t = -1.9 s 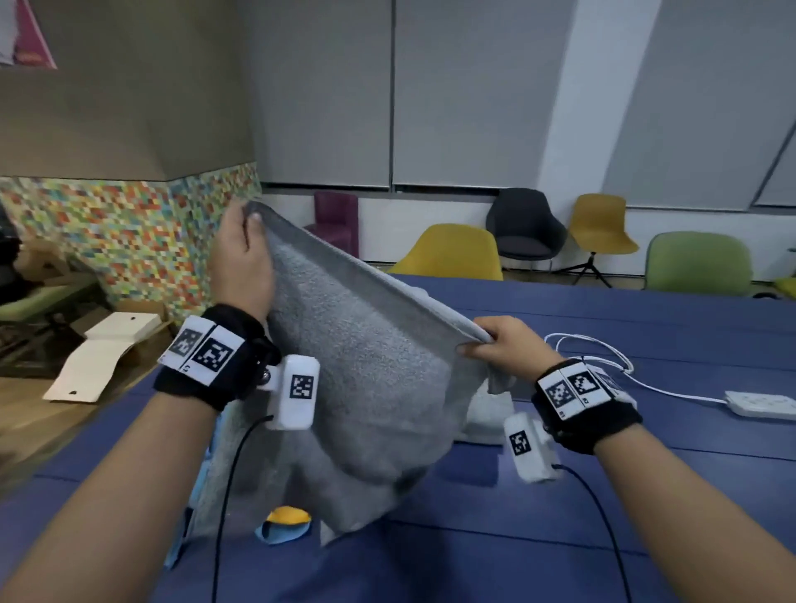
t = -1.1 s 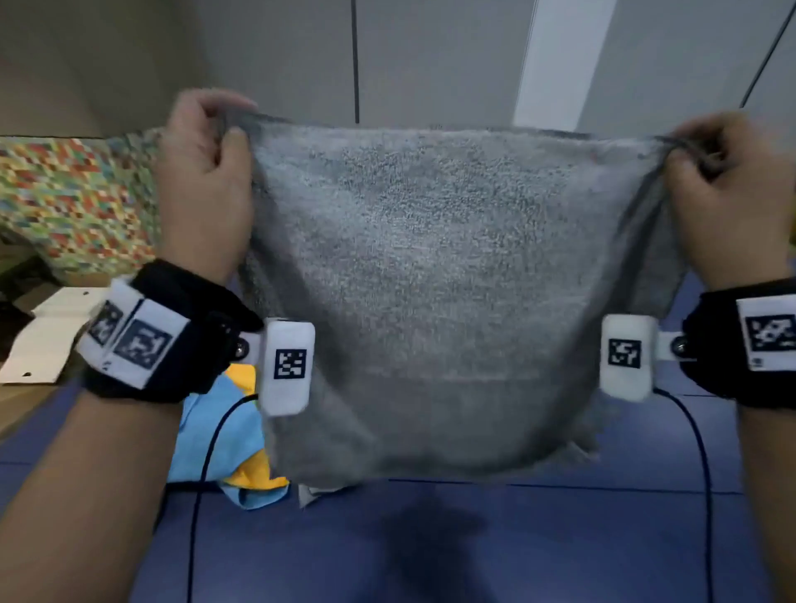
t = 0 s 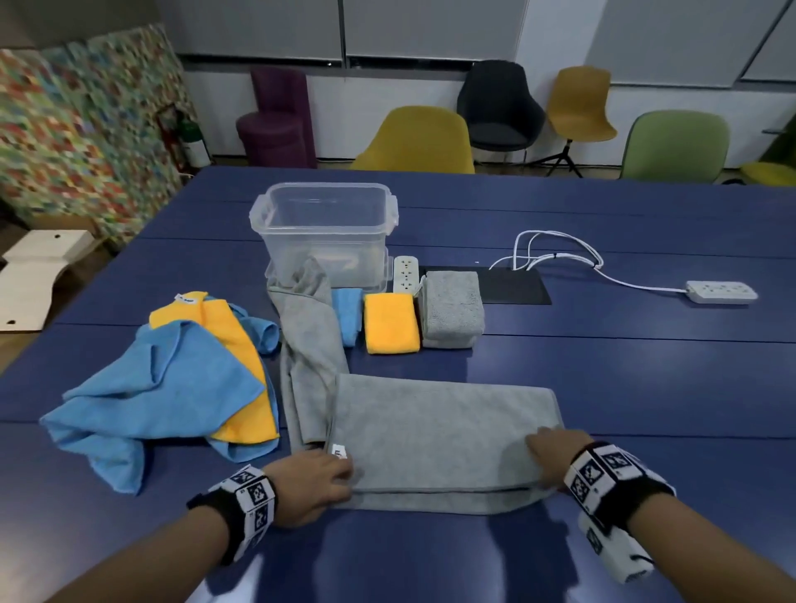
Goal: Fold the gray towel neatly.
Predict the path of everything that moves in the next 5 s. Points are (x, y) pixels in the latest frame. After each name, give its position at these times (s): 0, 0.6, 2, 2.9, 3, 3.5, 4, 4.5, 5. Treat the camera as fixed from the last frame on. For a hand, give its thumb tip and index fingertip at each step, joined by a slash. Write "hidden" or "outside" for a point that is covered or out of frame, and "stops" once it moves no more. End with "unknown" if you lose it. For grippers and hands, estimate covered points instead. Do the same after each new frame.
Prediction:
gray towel: (445, 441) (458, 432) (421, 419) (419, 424) (420, 426) (411, 423) (416, 349) (430, 387) (443, 430)
left hand: (310, 528)/(330, 507) (343, 445)/(330, 456) (297, 385)/(308, 374) (308, 406)/(315, 396) (305, 413)/(312, 405) (288, 400)/(296, 398) (274, 340)/(280, 342) (280, 312)/(299, 289) (318, 442)/(327, 425)
right hand: (535, 471)/(532, 454) (385, 482)/(381, 451) (528, 415)/(522, 410) (516, 426)/(513, 418) (511, 426)/(512, 419) (504, 414)/(510, 414) (556, 323)/(548, 321) (590, 325)/(583, 321) (576, 446)/(566, 427)

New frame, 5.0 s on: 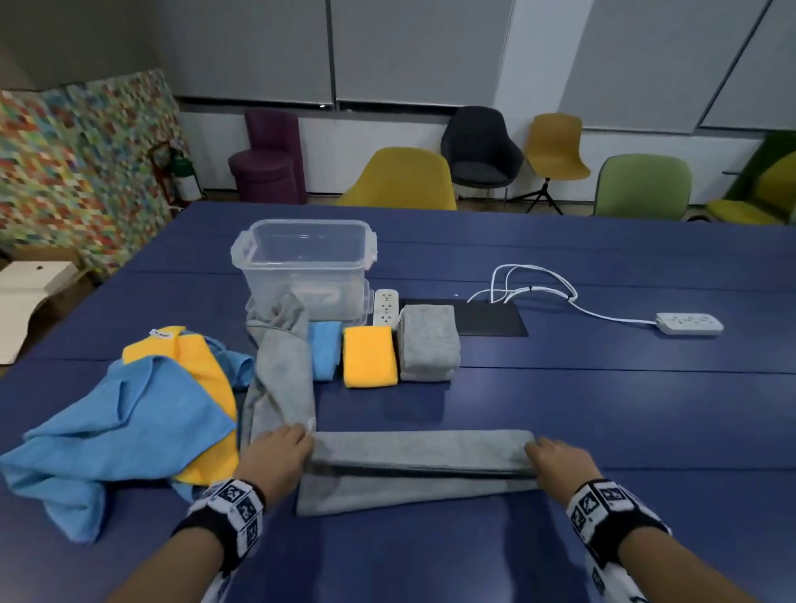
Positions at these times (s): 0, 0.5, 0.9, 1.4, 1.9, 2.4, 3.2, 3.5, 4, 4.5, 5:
gray towel: (418, 468) (420, 473) (419, 473) (421, 472) (403, 473) (421, 464) (404, 467) (423, 465) (416, 470) (417, 470) (404, 466)
left hand: (289, 483)/(299, 464) (273, 580)/(316, 513) (342, 524)/(332, 509) (365, 478)/(357, 463) (305, 468)/(297, 468) (283, 454)/(309, 472) (296, 461)/(289, 453) (373, 466)/(359, 433) (358, 472)/(355, 441) (356, 459)/(343, 451) (347, 451)/(333, 431)
right hand: (551, 482)/(542, 463) (542, 462)/(527, 448) (513, 466)/(511, 446) (439, 476)/(447, 440) (473, 469)/(489, 451) (359, 500)/(354, 446) (348, 492)/(352, 442) (379, 433)/(379, 458) (400, 454)/(405, 468) (406, 449)/(408, 439) (395, 458)/(402, 439)

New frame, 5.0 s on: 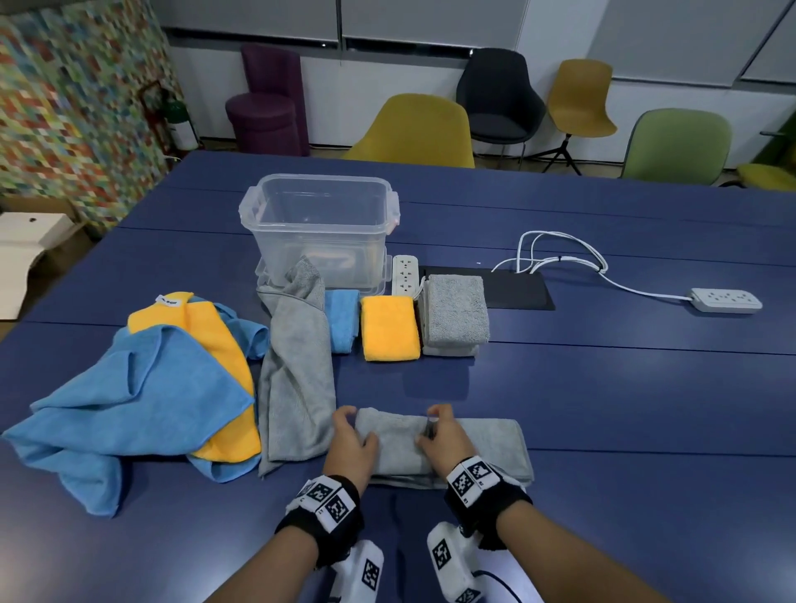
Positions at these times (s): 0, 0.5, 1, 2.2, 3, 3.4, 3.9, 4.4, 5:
gray towel: (435, 450) (463, 451) (467, 462) (394, 426) (466, 386) (469, 381) (477, 386) stops
gray towel: (297, 367) (297, 367) (297, 367) (297, 367) (297, 367) (306, 359) (342, 409) (413, 421) (424, 340)
left hand: (371, 429)/(355, 408) (441, 437)/(426, 395) (476, 436)/(467, 420) (387, 397)/(381, 402) (361, 360)/(365, 351) (302, 360)/(282, 348) (373, 405)/(365, 404) (333, 344)/(321, 340) (209, 223)/(235, 209)
right hand: (420, 436)/(427, 417) (453, 430)/(446, 448) (490, 455)/(477, 436) (394, 391)/(407, 396) (449, 386)/(459, 365) (441, 381)/(451, 368) (361, 403)/(364, 404) (459, 350)/(476, 343) (609, 244)/(606, 241)

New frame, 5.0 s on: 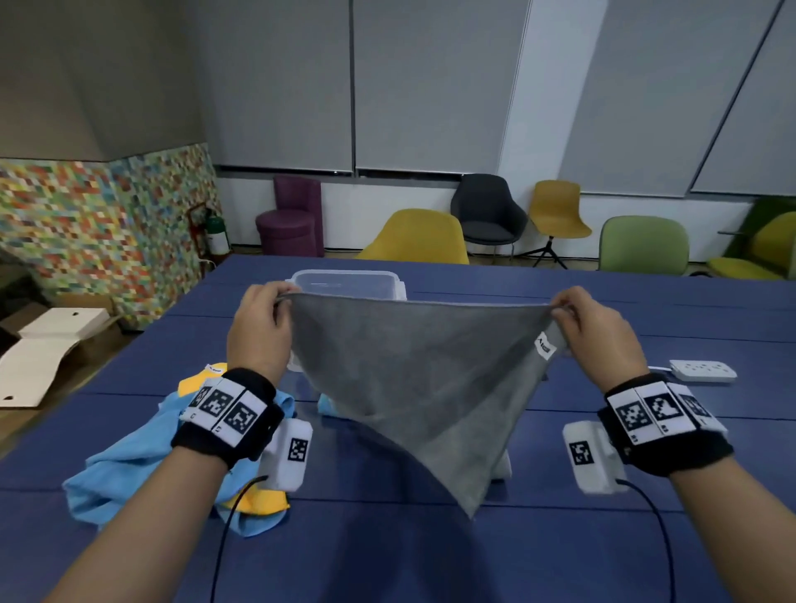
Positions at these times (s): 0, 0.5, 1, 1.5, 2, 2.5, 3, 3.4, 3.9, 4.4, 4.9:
gray towel: (429, 379) (451, 329) (426, 504) (427, 519) (426, 519) (445, 508) (400, 477) (422, 453) (429, 426) (445, 502) (440, 513)
left hand: (281, 296)/(297, 288) (212, 152)/(226, 144) (309, 383)/(318, 378) (273, 558)/(283, 542) (298, 527)/(312, 507) (344, 471)/(344, 473) (316, 421)/(311, 430) (317, 400)/(309, 415) (319, 368)/(322, 376) (325, 418)/(340, 418) (318, 532)/(331, 513)
right hand: (557, 308)/(556, 306) (767, 154)/(771, 161) (569, 401)/(559, 398) (540, 569)/(542, 568) outside (349, 513)/(351, 478) (418, 488)/(418, 492) (506, 438)/(507, 443) (542, 399)/(557, 409) (564, 434)/(559, 439) (559, 518)/(550, 515)

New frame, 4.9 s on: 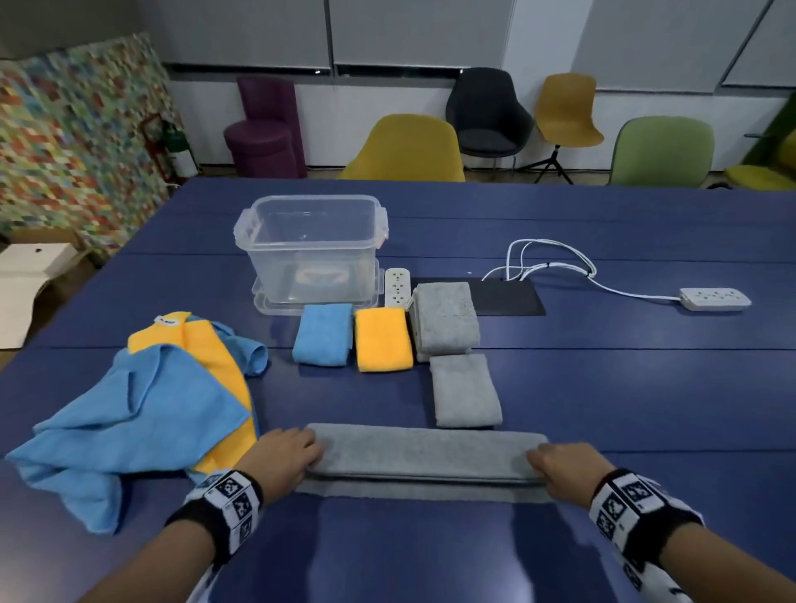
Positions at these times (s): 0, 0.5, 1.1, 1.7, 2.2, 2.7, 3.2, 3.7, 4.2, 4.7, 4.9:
gray towel: (425, 461) (425, 466) (426, 463) (423, 462) (399, 456) (378, 449) (398, 456) (390, 451) (379, 445) (420, 449) (403, 468)
left hand: (296, 489)/(308, 472) (290, 537)/(299, 502) (374, 448)/(353, 436) (324, 443)/(302, 437) (286, 438)/(273, 437) (355, 433)/(351, 413) (355, 445)/(356, 440) (341, 432)/(318, 447) (338, 432)/(345, 430) (406, 445)/(387, 396) (412, 450)/(390, 420)
right hand: (550, 466)/(540, 461) (544, 492)/(531, 469) (450, 460)/(469, 436) (453, 471)/(448, 436) (350, 475)/(357, 421) (359, 405)/(355, 425) (383, 438)/(401, 428) (388, 432)/(380, 444) (349, 445)/(349, 448) (431, 449)/(443, 453) (426, 454)/(429, 450)

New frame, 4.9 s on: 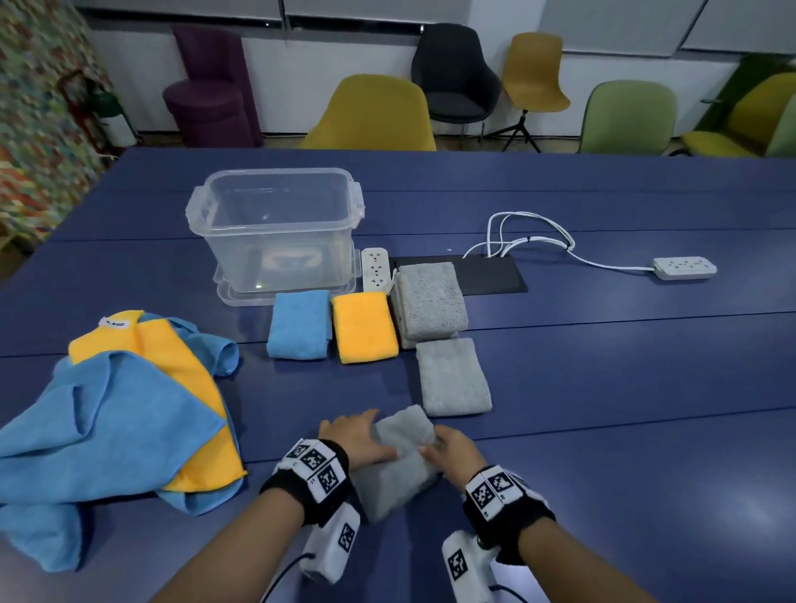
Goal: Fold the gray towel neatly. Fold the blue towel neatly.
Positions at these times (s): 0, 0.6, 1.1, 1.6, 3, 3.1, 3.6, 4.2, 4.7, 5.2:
gray towel: (396, 463) (418, 396) (452, 374) (452, 374) hidden hidden hidden (461, 372) stops
blue towel: (99, 441) (99, 441) (99, 441) (61, 449) (409, 446) (436, 468) (426, 469) (411, 473) (411, 471) (425, 477)
left hand: (405, 445)/(379, 413) (409, 370)/(388, 357) (170, 371)/(160, 338) (103, 398)/(89, 380) (143, 233)/(162, 227) (32, 194)/(95, 197) (224, 254)/(221, 245) (248, 530)/(269, 519) (260, 533)/(270, 518) (302, 459)/(289, 471)
right hand: (419, 446)/(421, 440) (435, 364)/(442, 359) (468, 350)/(479, 349) (424, 375)/(451, 352) (677, 290)/(639, 279) (754, 264)/(739, 261) (602, 254)/(599, 245) (545, 513)/(542, 513) (524, 584)/(506, 541) (355, 557)/(349, 514)

